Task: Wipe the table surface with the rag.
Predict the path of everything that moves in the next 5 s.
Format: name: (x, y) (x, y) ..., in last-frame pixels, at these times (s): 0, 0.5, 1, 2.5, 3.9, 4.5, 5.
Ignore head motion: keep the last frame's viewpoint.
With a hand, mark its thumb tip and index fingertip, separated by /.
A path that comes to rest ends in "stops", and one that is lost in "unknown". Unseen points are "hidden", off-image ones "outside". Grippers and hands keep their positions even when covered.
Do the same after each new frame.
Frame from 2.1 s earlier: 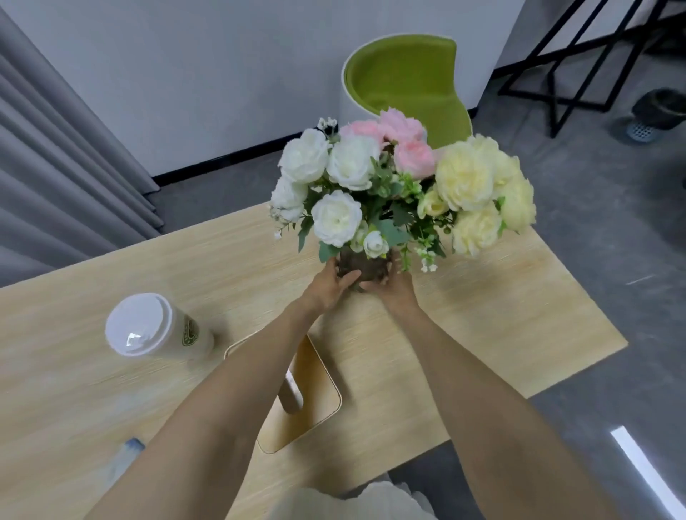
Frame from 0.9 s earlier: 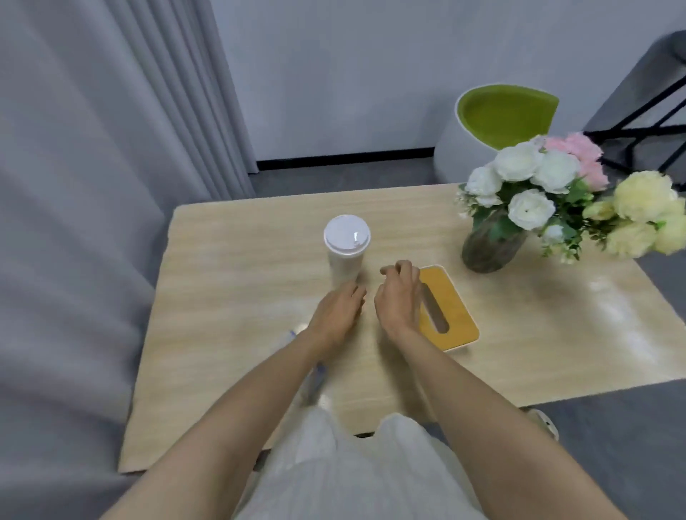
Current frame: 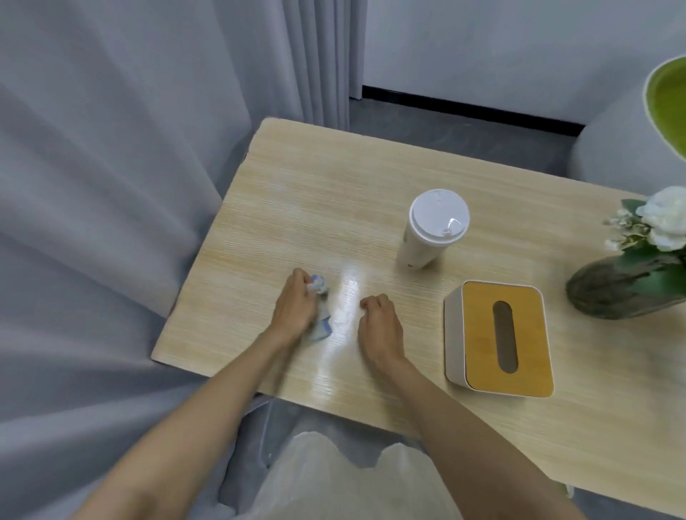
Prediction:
white rag with blue trim: (318, 308) (295, 246) hidden (314, 157) (334, 226) (310, 256) (284, 250)
left hand: (309, 287)/(310, 287) (305, 253)/(299, 253) (327, 172)/(330, 169) (315, 171)/(340, 155) (325, 235)/(333, 230) (296, 262)/(308, 253) (280, 260)/(285, 257)
right hand: (372, 316)/(364, 301) (333, 236)/(331, 222) (351, 182)/(366, 166) (354, 190)/(377, 175) (347, 227)/(376, 211) (353, 249)/(370, 226) (340, 265)/(359, 245)

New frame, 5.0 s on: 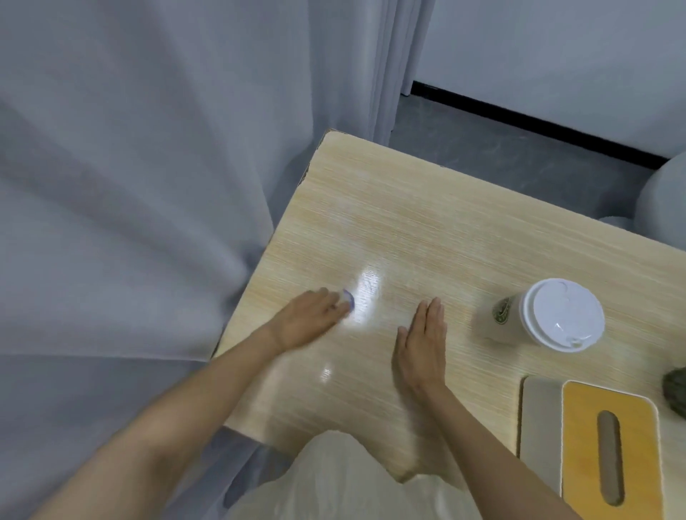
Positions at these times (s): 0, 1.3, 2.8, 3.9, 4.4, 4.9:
white rag with blue trim: (345, 299) (268, 341) (344, 347) (424, 515) outside outside
left hand: (340, 311)/(345, 307) (265, 373)/(274, 348) (338, 355)/(341, 334) outside/(438, 512) outside outside
right hand: (407, 324)/(429, 301) (413, 396)/(423, 360) (472, 463)/(479, 427) outside/(480, 512) outside outside

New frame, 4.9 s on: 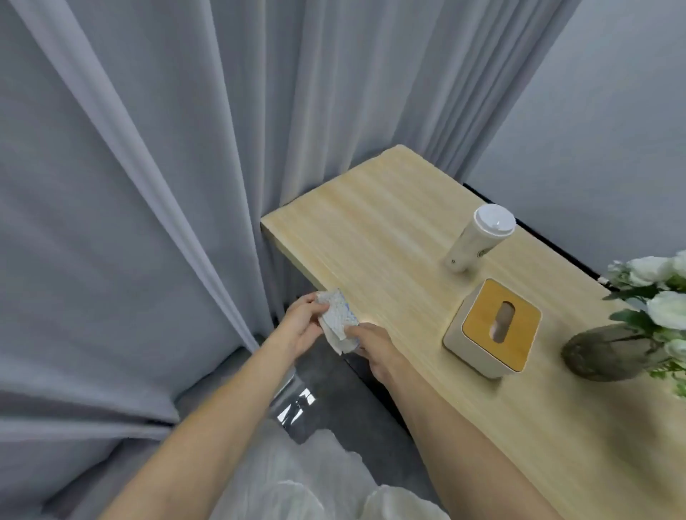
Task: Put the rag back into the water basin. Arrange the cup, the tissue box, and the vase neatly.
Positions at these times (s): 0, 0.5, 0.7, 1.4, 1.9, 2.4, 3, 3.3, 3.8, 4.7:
white rag with blue trim: (339, 319) (282, 411) (278, 420) (253, 412) (253, 412) (252, 414) (252, 414) (252, 414) hidden hidden
white lidded cup: (479, 238) (479, 238) (479, 238) (479, 238) (479, 238) (479, 238) (479, 238) (479, 238) (479, 238) (473, 209)
left hand: (326, 312)/(331, 303) (267, 421)/(261, 401) (264, 427)/(257, 412) (239, 418)/(235, 413) (243, 419)/(234, 419) (228, 421)/(218, 419) (197, 380)/(185, 367) (272, 316)/(263, 300) (440, 265)/(437, 252) (484, 217)/(473, 199)
right hand: (344, 331)/(347, 331) (293, 412)/(297, 407) (290, 418)/(290, 414) (262, 409)/(262, 406) (264, 408)/(272, 400) (259, 407)/(269, 397) (242, 361)/(245, 357) (319, 299)/(322, 292) (506, 273)/(503, 274) (477, 215)/(490, 205)

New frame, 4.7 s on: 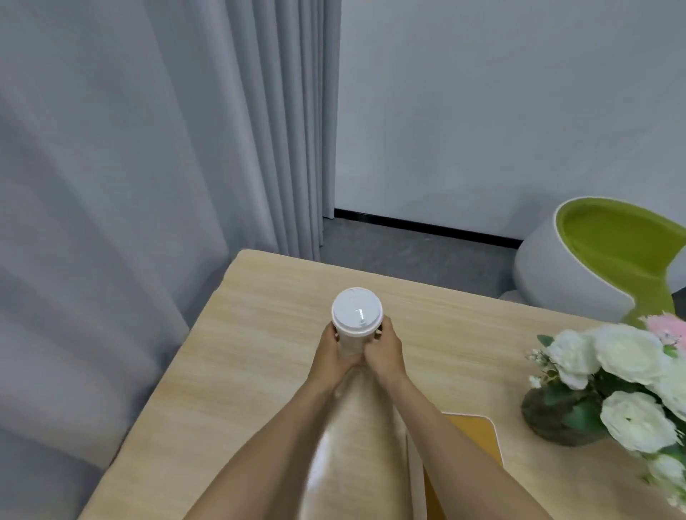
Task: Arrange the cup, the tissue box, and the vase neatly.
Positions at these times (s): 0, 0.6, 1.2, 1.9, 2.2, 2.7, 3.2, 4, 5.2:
white lidded cup: (356, 324) (297, 258) stops
tissue box with wooden lid: (461, 456) (461, 456) (461, 456) (461, 456) (445, 462) (423, 462) (338, 397) (239, 334) (220, 339)
left hand: (373, 354)/(349, 321) (310, 275)/(287, 257) (297, 295)/(264, 277) (378, 382)/(357, 356) (463, 448)/(434, 402) (426, 462)/(395, 432) (287, 404)/(300, 400) (191, 341)/(199, 332) (244, 332)/(244, 320)
right hand: (364, 341)/(371, 314) (305, 280)/(312, 263) (301, 296)/(315, 270) (394, 373)/(419, 347) (466, 458)/(495, 423) (470, 505)/(478, 503) (368, 420)/(381, 401) (253, 352)/(252, 334) (287, 362)/(305, 343)

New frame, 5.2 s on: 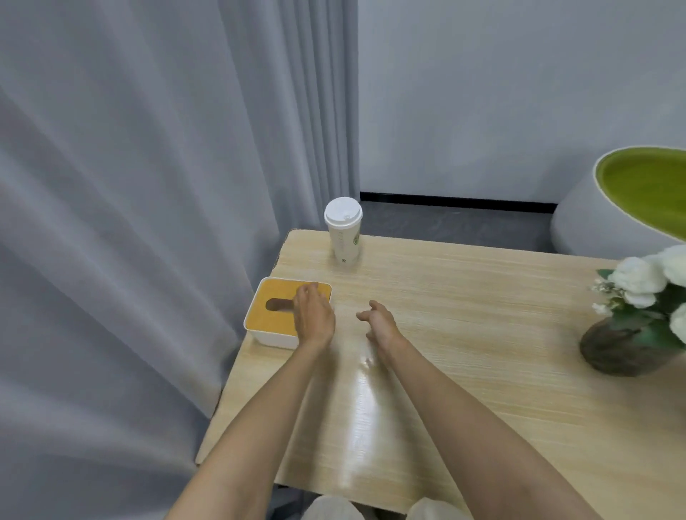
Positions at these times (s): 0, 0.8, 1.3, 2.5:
glass vase with flowers: (643, 327) (643, 327) (654, 299) (557, 294)
left hand: (317, 292)/(314, 284) (621, 404)/(574, 366) (638, 376)/(600, 335) (545, 379)/(511, 335)
right hand: (358, 316)/(369, 301) (628, 403)/(660, 395) (626, 392)/(646, 365) (533, 381)/(553, 350)

